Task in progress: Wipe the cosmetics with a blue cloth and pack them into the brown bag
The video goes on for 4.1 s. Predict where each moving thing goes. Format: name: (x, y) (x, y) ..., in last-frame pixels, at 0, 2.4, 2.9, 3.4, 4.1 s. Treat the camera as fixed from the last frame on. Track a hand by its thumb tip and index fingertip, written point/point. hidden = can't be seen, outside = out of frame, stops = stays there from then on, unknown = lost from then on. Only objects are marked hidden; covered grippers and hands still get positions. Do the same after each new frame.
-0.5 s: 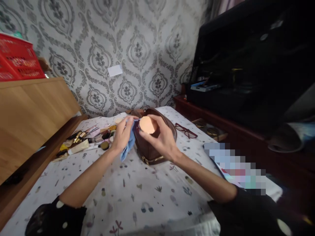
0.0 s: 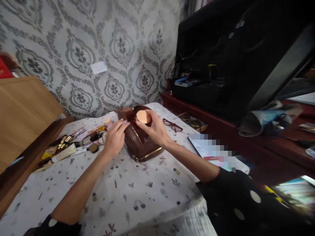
blue cloth: hidden hidden hidden (108, 149) (82, 176)
brown jar with rose-gold lid: (143, 118) hidden (132, 121) hidden hidden
left hand: (121, 130)/(130, 123) (121, 132)/(128, 124) (122, 131)/(131, 123) (111, 147)/(113, 140) (80, 153)/(85, 146)

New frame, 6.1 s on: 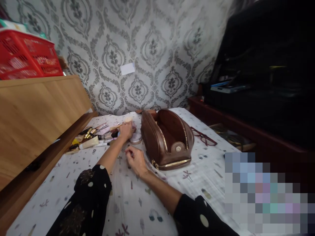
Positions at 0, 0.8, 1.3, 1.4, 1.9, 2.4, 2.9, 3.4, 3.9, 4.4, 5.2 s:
blue cloth: hidden (128, 130) (104, 169) (105, 166) (113, 150) (120, 152) (110, 158) (115, 153) (117, 158) (112, 152) (114, 154)
small pink jar: hidden (130, 126) (123, 151) (123, 151) (122, 155) (126, 155) (121, 155) (122, 155) (121, 154) (120, 155) (122, 152)
left hand: (135, 129)/(131, 124) (132, 130)/(128, 126) (110, 144)/(111, 149) (108, 148)/(109, 146) (109, 159)/(113, 144) (119, 159)/(119, 146) (112, 155)/(112, 158) (111, 159)/(118, 151) (108, 162)/(117, 162) (107, 161)/(115, 151) (110, 158)/(116, 155)
right hand: (128, 153)/(123, 154) (130, 150)/(130, 141) (121, 157)/(123, 144) (120, 158)/(122, 146) (119, 161)/(120, 150) (118, 161)/(120, 153) (118, 162)/(121, 151) (118, 162)/(118, 151) (118, 163)/(119, 151) (119, 163)/(118, 150) (119, 158)/(122, 148)

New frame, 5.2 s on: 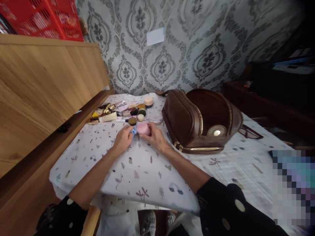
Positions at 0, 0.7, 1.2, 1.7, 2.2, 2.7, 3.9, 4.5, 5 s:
blue cloth: (134, 130) (138, 135) (131, 133) (133, 130) (132, 139) (131, 138) (135, 135) (130, 139) (134, 135)
small pink jar: (143, 129) (140, 135) (137, 139) (140, 133) (140, 135) (140, 134) (148, 125) (139, 134) (144, 128)
left hand: (130, 133)/(136, 132) (134, 131)/(137, 129) (126, 128)/(132, 128) (139, 136)/(136, 120) (140, 138)/(139, 131) (139, 138)/(138, 129) (131, 136)/(135, 125) (130, 123)/(135, 126) (135, 138)/(137, 126)
right hand: (140, 135)/(143, 126) (141, 141)/(136, 132) (135, 146)/(136, 134) (138, 139)/(140, 130) (138, 141)/(137, 132) (136, 142)/(140, 132) (149, 123)/(147, 123) (139, 134)/(138, 131) (146, 125)/(142, 127)

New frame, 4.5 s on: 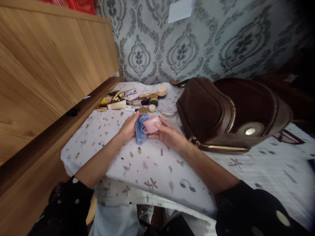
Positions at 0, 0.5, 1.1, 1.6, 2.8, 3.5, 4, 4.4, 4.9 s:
blue cloth: (141, 128) (145, 125) (143, 122) (143, 119) (144, 118) (143, 119) (144, 121) (148, 123) (150, 124)
small pink jar: (153, 125) (158, 119) (154, 120) (152, 122) (153, 121) (152, 126) (153, 122) (154, 126) (161, 117)
left hand: (143, 112)/(146, 116) (147, 128)/(149, 116) (148, 125)/(149, 116) (154, 126)/(150, 114) (151, 121)/(150, 112) (150, 121)/(150, 116) (154, 128)/(152, 114) (152, 125)/(155, 120) (152, 125)/(157, 123)
right hand: (153, 124)/(151, 121) (161, 115)/(156, 117) (155, 121)/(154, 117) (158, 118)/(155, 118) (157, 118)/(154, 119) (153, 121)/(151, 121) (156, 116)/(152, 122) (156, 118)/(154, 121) (164, 114)/(158, 118)

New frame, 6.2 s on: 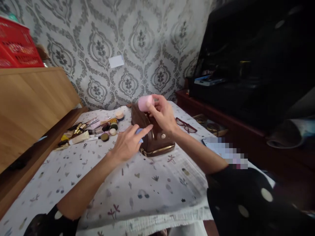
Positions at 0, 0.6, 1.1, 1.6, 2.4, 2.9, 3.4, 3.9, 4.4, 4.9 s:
blue cloth: (139, 134) (137, 138) (137, 140) (137, 138) (138, 137) (137, 138) (104, 126) (110, 124) (116, 121) (113, 123)
small pink jar: (146, 103) (148, 122) (147, 122) (151, 122) stops
dark red bottle with gold cap: (113, 121) (113, 121) (113, 121) (113, 121) (113, 121) (113, 121) (113, 121) (115, 120) (117, 120) (120, 122)
left hand: (137, 138)/(148, 127) (137, 141)/(147, 129) (137, 141)/(146, 129) (137, 140)/(147, 129) (137, 142)/(147, 128) (133, 143)/(144, 129) (102, 127)/(106, 124) (118, 121)/(112, 121) (118, 124)/(117, 120) (119, 125)/(116, 119)
right hand: (145, 105)/(148, 98) (146, 125)/(148, 123) (144, 124)/(147, 122) (146, 112)/(151, 113) (145, 127)/(148, 123) (146, 121)/(148, 118) (134, 139)/(127, 133) (120, 150)/(115, 148) (119, 150)/(114, 149) (122, 147)/(119, 142)

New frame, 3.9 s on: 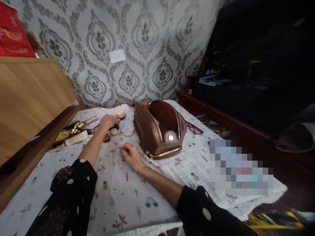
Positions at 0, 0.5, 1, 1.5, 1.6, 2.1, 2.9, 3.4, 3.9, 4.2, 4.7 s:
blue cloth: (111, 123) (116, 120) (114, 123) (107, 144) (107, 144) (117, 146) (116, 149) (114, 146) (118, 151) (116, 151) (112, 147)
dark red bottle with gold cap: (116, 119) (118, 119) (121, 121) (125, 146) stops
left hand: (119, 120)/(112, 120) (119, 123)/(117, 118) (121, 125)/(117, 118) (112, 134)/(113, 137) (109, 134)/(111, 135) (123, 147)/(124, 140) (123, 151)/(123, 141) (123, 149)/(118, 143) (120, 151)/(121, 148) (118, 150)/(122, 147) (114, 150)/(117, 145)
right hand: (123, 152)/(117, 150) (122, 153)/(117, 152) (125, 149)/(121, 144) (121, 152)/(122, 141) (121, 152)/(121, 142) (120, 153)/(121, 143) (120, 155)/(121, 146) (122, 152)/(125, 144) (122, 154)/(124, 145) (122, 155)/(121, 146) (122, 154)/(122, 142)

